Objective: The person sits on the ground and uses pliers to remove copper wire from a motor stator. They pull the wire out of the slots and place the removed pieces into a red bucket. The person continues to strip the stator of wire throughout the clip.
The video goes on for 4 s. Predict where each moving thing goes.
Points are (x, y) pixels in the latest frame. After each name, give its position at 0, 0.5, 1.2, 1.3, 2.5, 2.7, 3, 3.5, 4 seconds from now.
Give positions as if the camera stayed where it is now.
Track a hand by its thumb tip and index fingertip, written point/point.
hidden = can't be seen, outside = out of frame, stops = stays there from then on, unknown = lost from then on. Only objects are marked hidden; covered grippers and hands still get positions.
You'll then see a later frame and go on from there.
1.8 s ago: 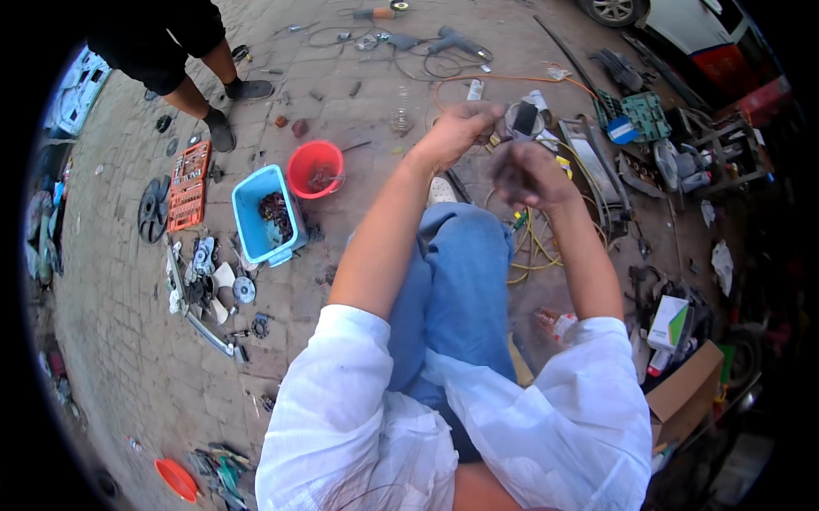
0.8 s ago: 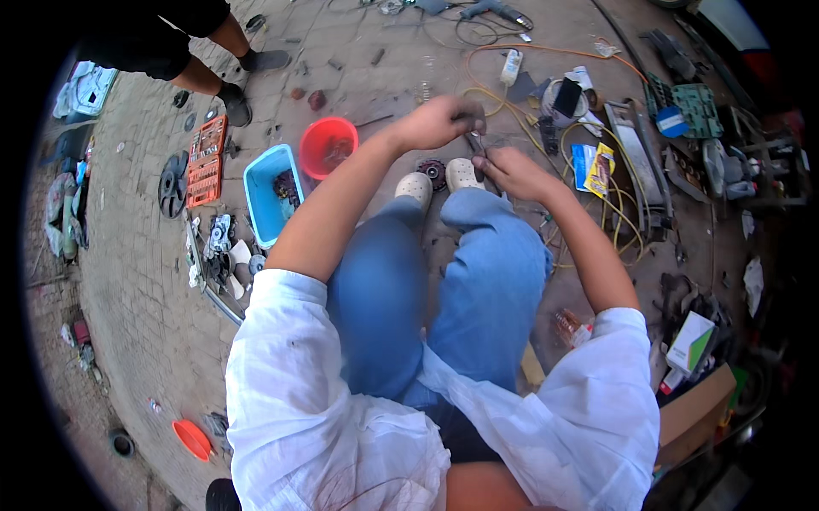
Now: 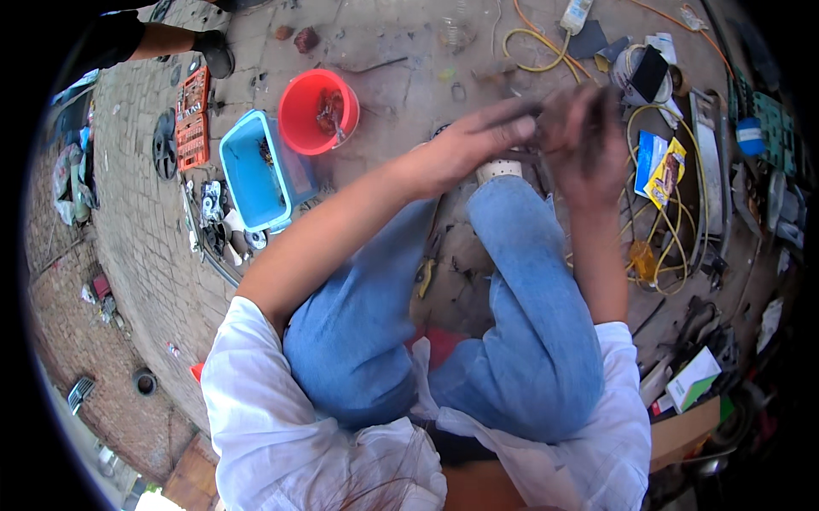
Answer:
coil of thin copper wire: hidden hidden hidden hidden hidden hidden hidden (449, 125) (454, 101)
left hand: (523, 107)/(540, 118) (528, 186)/(532, 192) (489, 126)/(492, 134) (485, 128)/(489, 131) (461, 108)/(467, 106) (449, 118)/(455, 111) (458, 132)/(465, 123) (443, 138)/(449, 130) (449, 103)/(443, 93)
right hand: (626, 95)/(587, 110) (658, 75)/(631, 46) (555, 45)/(521, 29) (537, 45)/(521, 30) (508, 72)/(486, 76) (491, 80)/(483, 91) (491, 79)/(483, 91) (444, 123)/(454, 123) (447, 104)/(459, 115)

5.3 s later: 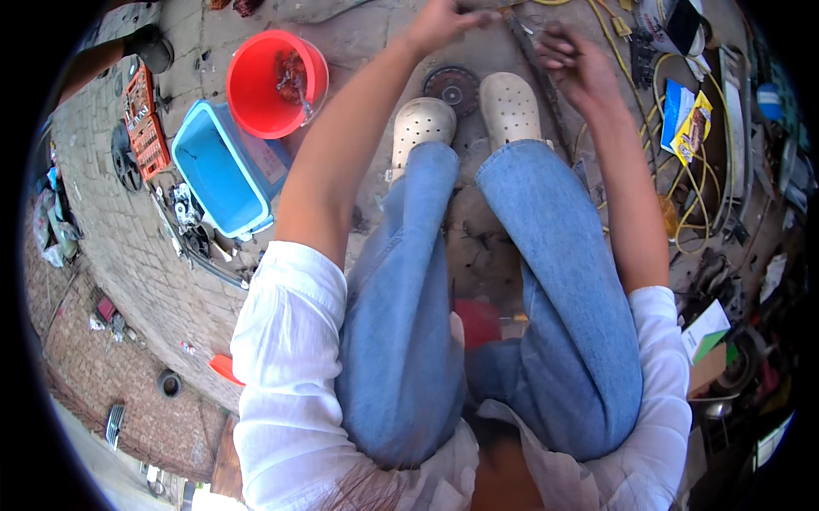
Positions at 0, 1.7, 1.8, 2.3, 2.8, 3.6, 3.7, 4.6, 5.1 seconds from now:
coil of thin copper wire: (548, 46) (540, 77) (542, 73) (545, 73) (639, 113) (684, 67) (671, 62) outside (454, 65)
left hand: (493, 22)/(479, 30) (462, 45)/(456, 47) (475, 40)/(469, 42) (439, 20)/(430, 30) (470, 53)/(467, 66) (479, 73)/(480, 84) (464, 86)/(465, 92) (438, 42)/(437, 73) (432, 34)/(429, 62)
right hand: (562, 22)/(558, 37) (547, 52)/(539, 76) (558, 47)/(551, 69) (569, 44)/(566, 58) (698, 96)/(703, 116) (732, 93)/(709, 53) (721, 81)/(699, 43) outside (445, 68)/(467, 67)

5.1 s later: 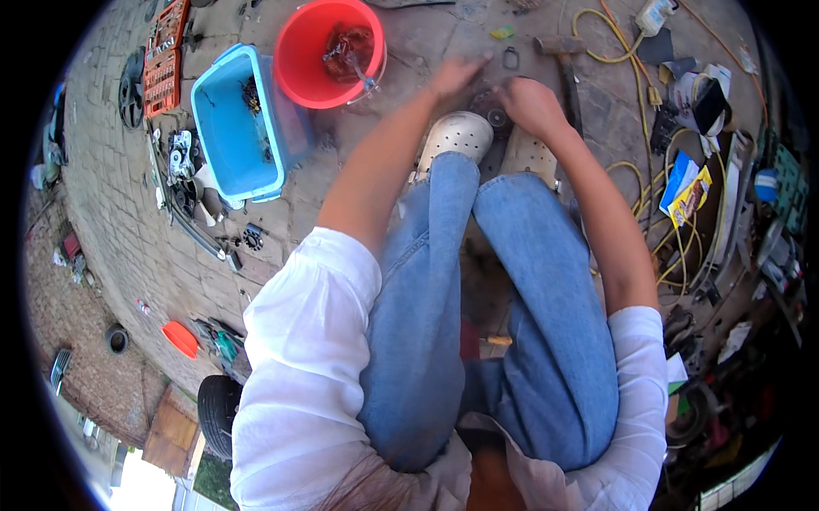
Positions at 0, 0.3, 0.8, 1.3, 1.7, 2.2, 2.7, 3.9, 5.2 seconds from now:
coil of thin copper wire: (500, 91) (551, 81) (518, 174) (622, 115) (610, 152) (622, 176) (623, 154) (729, 336) (543, 184)
left hand: (489, 56)/(476, 80) (553, 52)/(526, 68) (479, 74)/(467, 102) (568, 55)/(548, 79) (513, 94)/(518, 87) (501, 113)/(505, 105) (506, 57)/(488, 62) (534, 130)/(528, 123) (486, 29)/(480, 42)
right hand: (495, 92)/(512, 97) (532, 78)/(546, 99) (500, 159)/(511, 186) (638, 94)/(643, 115) (646, 133)/(647, 149) (656, 158)/(648, 182) (664, 134)/(650, 147) (748, 392)/(747, 379) (533, 180)/(522, 212)

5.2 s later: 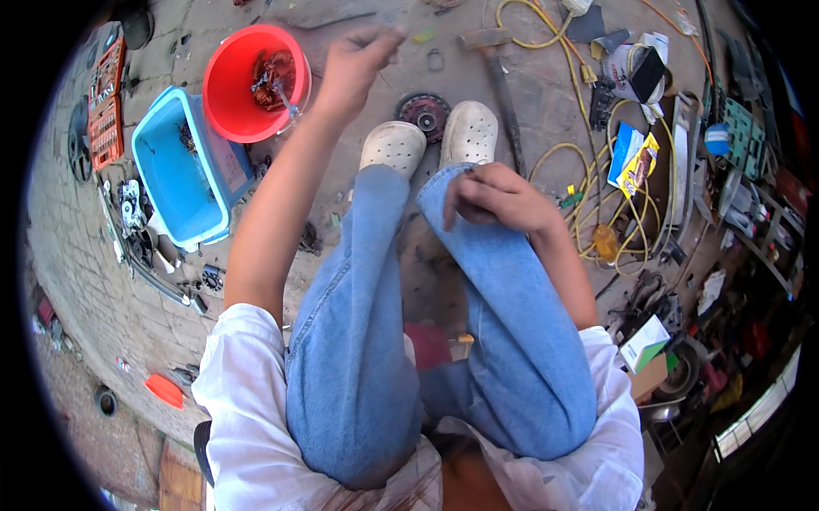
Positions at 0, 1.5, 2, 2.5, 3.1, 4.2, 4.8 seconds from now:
coil of thin copper wire: (479, 183) (529, 163) (544, 176) (532, 198) hidden (555, 132) (580, 146)
left hand: (406, 35)/(401, 49) (449, 209)/(458, 159) unknown
right hand: (467, 181)/(462, 213) (575, 136)/(560, 168) (606, 141)/(603, 209) (599, 154)/(583, 218) (513, 103)/(525, 67) (590, 108)/(574, 133) (627, 130)/(621, 143)

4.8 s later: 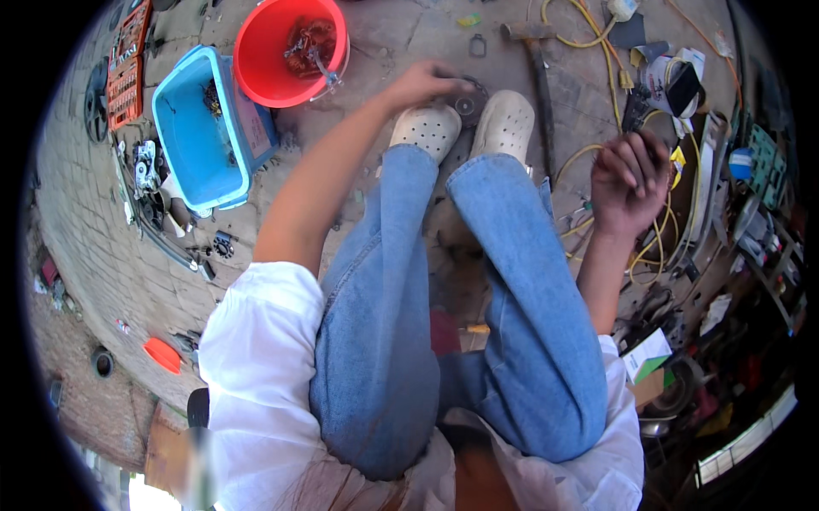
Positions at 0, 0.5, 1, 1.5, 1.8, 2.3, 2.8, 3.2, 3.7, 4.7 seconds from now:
coil of thin copper wire: (618, 151) (654, 155) (684, 167) (752, 245) (759, 280) (742, 202) (560, 174) (680, 157) (509, 157) (597, 124)
left hand: (468, 90)/(462, 94) (503, 68)/(511, 63) (452, 92)/(442, 95) (537, 93)/(524, 91) (496, 128)/(491, 120) (481, 119)/(463, 126) (461, 44)/(441, 61) (513, 93)/(503, 103) (460, 90)/(459, 89) (472, 73)/(473, 68)
right hand: (668, 142)/(662, 154) (703, 167)/(701, 160) (737, 196)/(732, 174) (765, 280)/(765, 262) (769, 316)/(778, 297) (765, 250)/(748, 163) (539, 181)/(540, 182) (708, 190)/(693, 136) (487, 172)/(501, 179) (687, 147)/(615, 65)

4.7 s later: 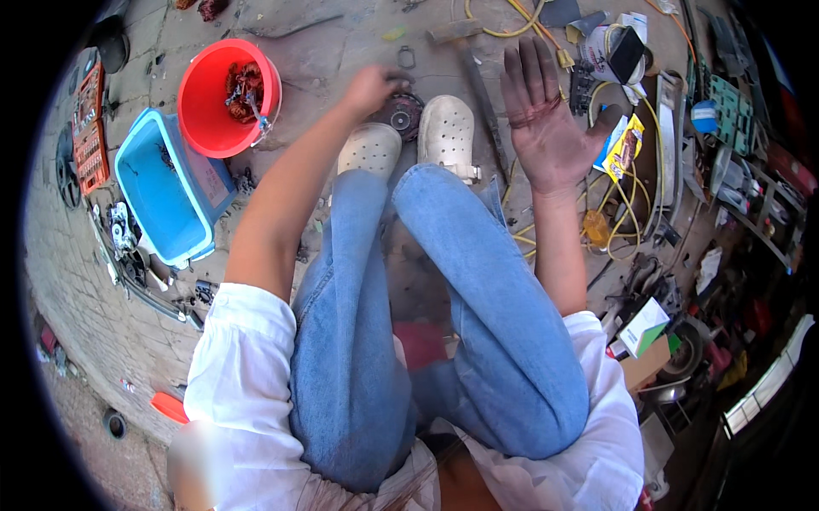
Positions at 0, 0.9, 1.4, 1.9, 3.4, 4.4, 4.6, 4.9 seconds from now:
coil of thin copper wire: (535, 110) (548, 85) (424, 132) (445, 122) (612, 139) (465, 160) (495, 85) (450, 100)
left hand: (407, 85)/(408, 79) (409, 128)/(418, 125) (396, 93)/(388, 98) (422, 49)/(398, 66) (482, 81)/(477, 81) (419, 101)/(420, 113) (438, 110)/(439, 120) (431, 129)/(436, 112)
right hand: (629, 111)/(535, 46) (584, 76)/(544, 46) (400, 150)/(418, 143) (439, 101)/(424, 116) (673, 162)/(659, 134) (448, 171)/(457, 193) (515, 62)/(484, 74) (430, 107)/(436, 100)

